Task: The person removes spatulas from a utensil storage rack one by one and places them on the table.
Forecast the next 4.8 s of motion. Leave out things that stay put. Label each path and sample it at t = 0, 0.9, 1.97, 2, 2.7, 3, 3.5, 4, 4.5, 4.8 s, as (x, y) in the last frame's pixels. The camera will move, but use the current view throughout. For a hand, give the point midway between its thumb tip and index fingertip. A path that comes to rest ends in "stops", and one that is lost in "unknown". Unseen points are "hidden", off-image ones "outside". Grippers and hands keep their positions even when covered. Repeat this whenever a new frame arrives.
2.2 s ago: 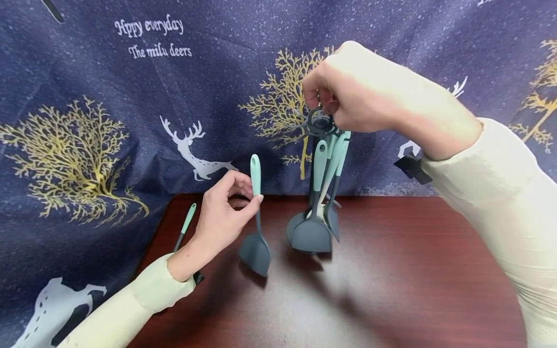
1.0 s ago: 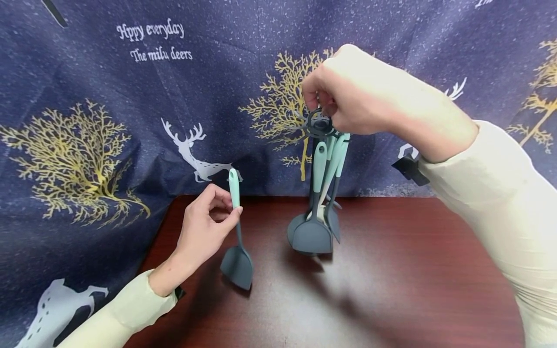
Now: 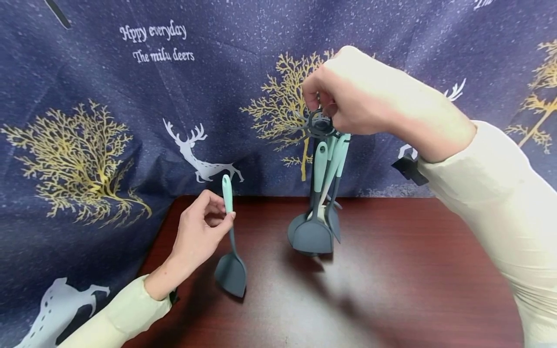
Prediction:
gray spatula with mint handle: (232, 243) (222, 247) (212, 252) (212, 252) (209, 259) (207, 260) (206, 261) stops
left hand: (228, 211) (217, 215) (209, 217) (209, 217) (208, 221) (208, 222) (209, 222) (210, 223) stops

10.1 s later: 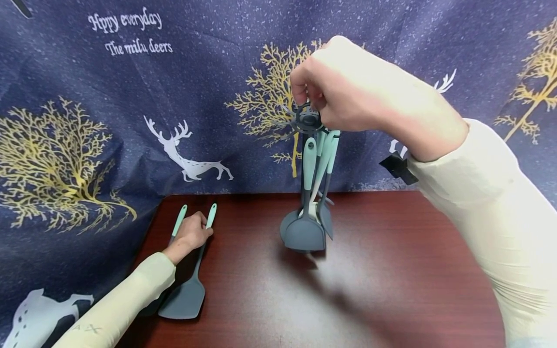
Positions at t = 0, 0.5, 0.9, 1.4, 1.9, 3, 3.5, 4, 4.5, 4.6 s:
left hand: (206, 228) (205, 229) (205, 229) (205, 230) (204, 230) (203, 229) (204, 228) (201, 225) (208, 216) (209, 215)

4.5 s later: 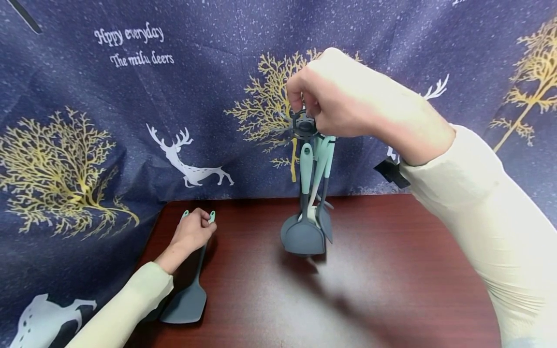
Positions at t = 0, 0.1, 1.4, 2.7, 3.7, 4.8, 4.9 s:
left hand: (209, 222) (210, 220) (242, 219) (268, 214) (278, 212) (298, 200) (299, 198)

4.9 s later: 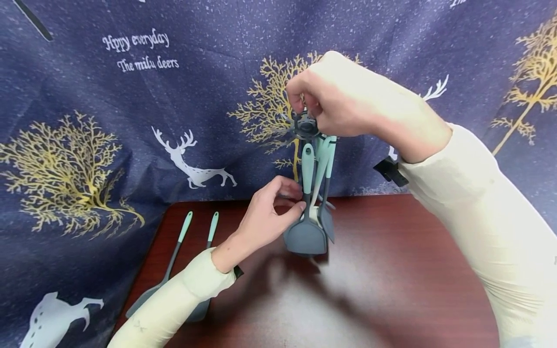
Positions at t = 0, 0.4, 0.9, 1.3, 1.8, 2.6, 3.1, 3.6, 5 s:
wide gray spatula with mint handle: (306, 207) (306, 207) (307, 207) (307, 207) (307, 206) (304, 206) (303, 209) (299, 214) (263, 221)
left hand: (301, 197) (306, 192) (307, 190) (306, 189) (306, 189) (304, 190) (303, 193) (298, 199) (260, 205)

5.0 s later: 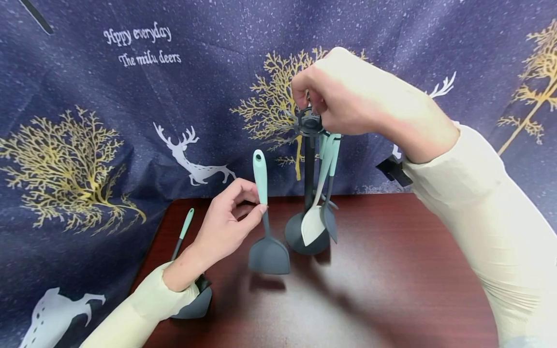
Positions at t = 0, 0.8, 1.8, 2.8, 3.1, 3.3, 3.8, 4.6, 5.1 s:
wide gray spatula with mint handle: (265, 219) (249, 230) (241, 244) (242, 252) (240, 253) (239, 254) (239, 256) (240, 260) (239, 263)
left hand: (263, 202) (243, 212) (238, 220) (241, 224) (241, 225) (241, 224) (242, 226) (243, 231) (243, 232)

